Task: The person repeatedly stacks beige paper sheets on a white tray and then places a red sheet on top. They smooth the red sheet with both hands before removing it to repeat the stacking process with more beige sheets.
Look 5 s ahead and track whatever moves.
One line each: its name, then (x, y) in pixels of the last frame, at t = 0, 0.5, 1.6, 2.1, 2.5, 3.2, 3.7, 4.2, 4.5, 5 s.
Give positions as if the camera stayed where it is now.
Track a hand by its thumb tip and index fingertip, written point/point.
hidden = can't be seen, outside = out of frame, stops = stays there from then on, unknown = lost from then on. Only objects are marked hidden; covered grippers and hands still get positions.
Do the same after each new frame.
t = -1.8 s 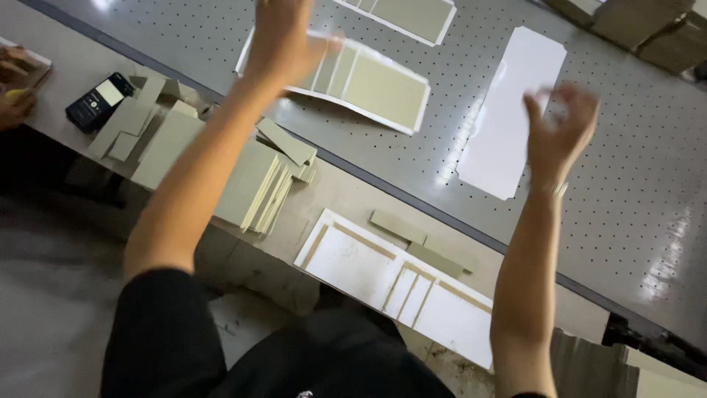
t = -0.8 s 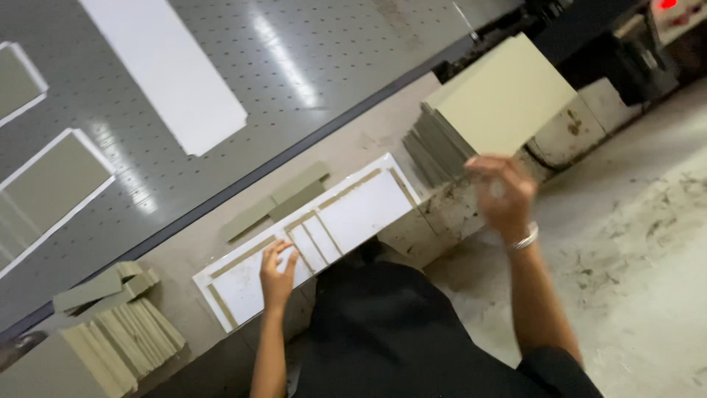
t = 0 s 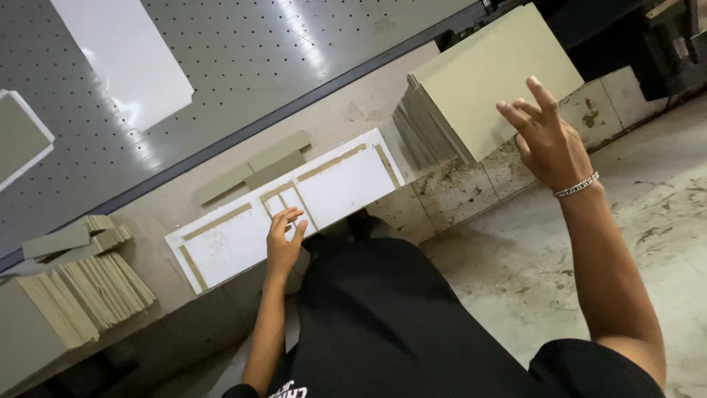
beige cardboard sheet: (497, 81) (509, 76) (347, 186) (345, 185) (341, 194) (343, 199) (337, 189) stops
beige cardboard sheet: (24, 337) (24, 337) (24, 337) (24, 337) (24, 337) outside (224, 257) (229, 245) stops
left hand: (304, 222)/(303, 214) (306, 232)/(305, 224) (242, 256)/(239, 250) (230, 249)/(228, 241) (39, 347)/(2, 333) outside (243, 277)/(246, 266) (243, 269)/(253, 253) (235, 227)/(225, 215) (212, 197)/(203, 179)
right hand: (526, 131)/(501, 105) (538, 100)/(493, 105) (344, 219)/(326, 218) (337, 223)/(324, 218) (329, 231)/(323, 215) (309, 217)/(299, 201) (324, 199)/(318, 178) (322, 196)/(318, 179) (283, 167)/(275, 155) (278, 162)/(275, 158)

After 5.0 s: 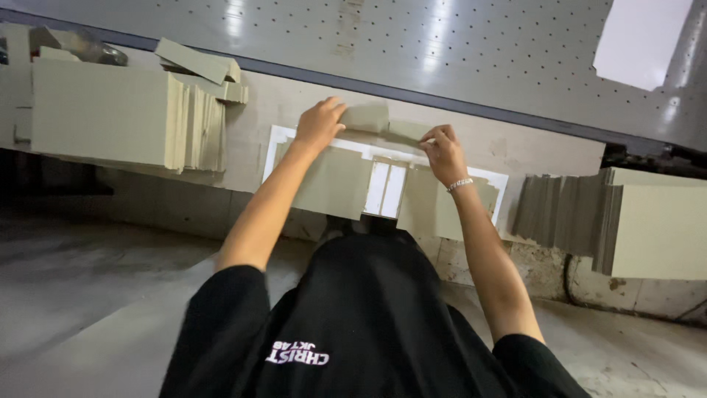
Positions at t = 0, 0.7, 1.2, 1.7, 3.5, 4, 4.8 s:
red cover sheet with white back: (641, 39) (641, 39) (641, 39) (641, 39) outside (533, 148) (430, 202)
narrow beige cardboard strip: (360, 117) (379, 188) (379, 183) (373, 194) (373, 194) (373, 194) hidden
narrow beige cardboard strip: (404, 140) (395, 191) (397, 183) (389, 197) (389, 197) (389, 197) hidden
left hand: (343, 130)/(348, 110) (383, 214)/(381, 186) (373, 203)/(380, 181) (382, 199)/(385, 169) (307, 198)/(302, 186) (371, 102)/(371, 87) (239, 156)/(241, 135)
right hand: (422, 146)/(423, 142) (393, 214)/(397, 195) (393, 198)/(395, 186) (387, 196)/(398, 168) (481, 1)/outside unknown

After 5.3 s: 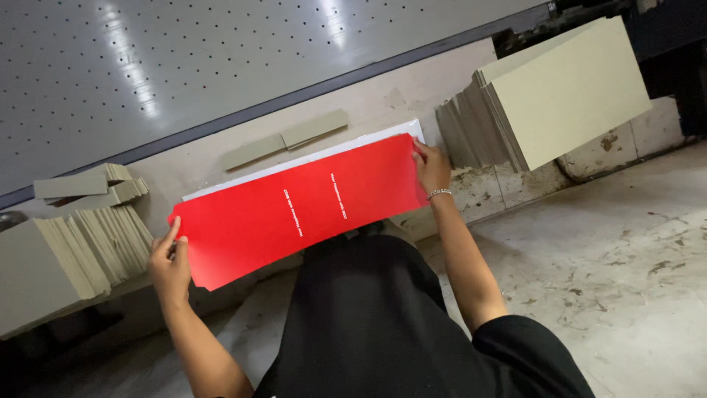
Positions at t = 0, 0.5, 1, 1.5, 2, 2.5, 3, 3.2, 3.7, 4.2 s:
left hand: (181, 241)/(174, 222) (184, 237)/(178, 218) (195, 233)/(190, 216) (205, 232)/(201, 210) (205, 230)/(200, 207) (211, 223)/(201, 207) (229, 212)/(199, 203) (235, 207)/(203, 200) (260, 202)/(237, 184) (236, 202)/(209, 188)
right hand: (411, 154)/(411, 141) (410, 153)/(411, 140) (406, 150)/(408, 140) (411, 151)/(412, 138) (408, 151)/(409, 139) (411, 151)/(411, 137) (327, 172)/(333, 149) (376, 155)/(388, 125) (379, 156)/(387, 127) (279, 216)/(276, 183)

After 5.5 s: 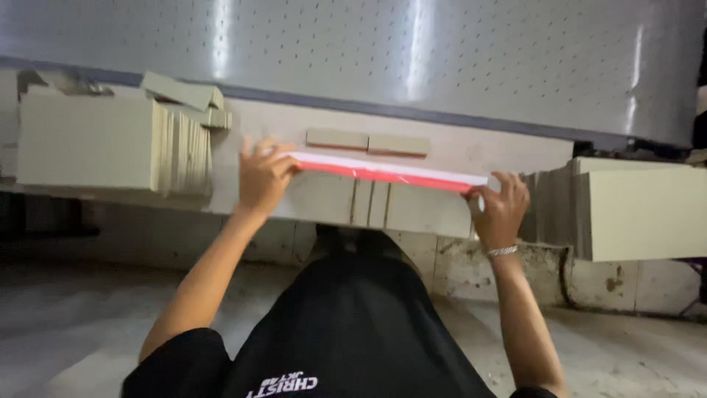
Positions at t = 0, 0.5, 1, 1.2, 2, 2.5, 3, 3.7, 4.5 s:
red cover sheet with white back: (381, 174) (382, 25) stops
beige cardboard sheet: (431, 210) (451, 23) stops
beige cardboard sheet: (315, 199) (314, 25) stops
narrow beige cardboard strip: (361, 203) (373, 25) (373, 25) (373, 25) (373, 25) (373, 25) (373, 25) hidden hidden
narrow beige cardboard strip: (379, 206) (393, 25) (393, 25) (393, 25) (393, 25) (393, 25) (393, 25) hidden hidden
beige cardboard sheet: (652, 213) (652, 213) (652, 213) (652, 213) (560, 197) (430, 220) (433, 213) stops
beige cardboard sheet: (86, 142) (86, 142) (86, 142) (86, 142) (86, 142) (86, 142) (86, 142) (72, 143) (300, 201)
left hand: (301, 167)/(298, 168) outside (326, 220)/(326, 205) (331, 216)/(327, 201) (334, 206)/(338, 199) (314, 215)/(319, 210) (217, 191)/(218, 183) (53, 183)/(20, 148) (300, 226)/(318, 220)
right hand: (475, 195)/(475, 196) (493, 19)/outside (515, 256)/(513, 237) (652, 281)/(649, 255) (554, 224)/(576, 227) (413, 247)/(405, 235) (419, 239)/(402, 226) (407, 237)/(409, 226) (419, 220)/(426, 202)

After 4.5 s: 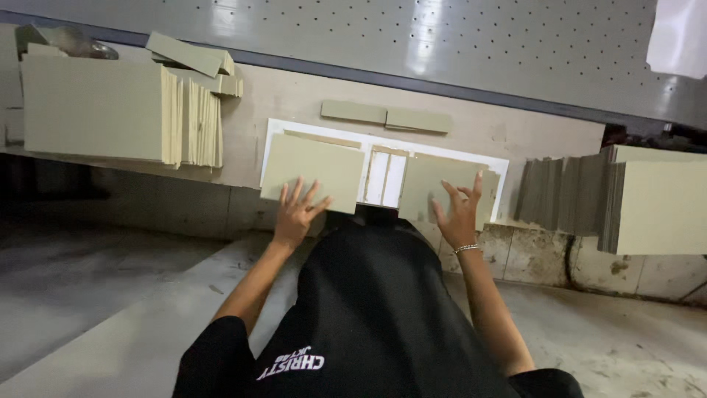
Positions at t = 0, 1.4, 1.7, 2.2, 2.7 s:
narrow beige cardboard strip: (353, 112) (353, 112) (359, 112) (376, 166) (379, 174)
narrow beige cardboard strip: (419, 121) (419, 121) (412, 119) (407, 171) (396, 177)
left hand: (312, 201)/(332, 195) (356, 158)/(359, 140) (342, 119)/(346, 100) (376, 191)/(376, 161) (380, 194)/(379, 171)
right hand: (435, 200)/(444, 181) (423, 150)/(427, 137) (420, 133)/(421, 111) (404, 189)/(417, 160) (388, 195)/(398, 175)

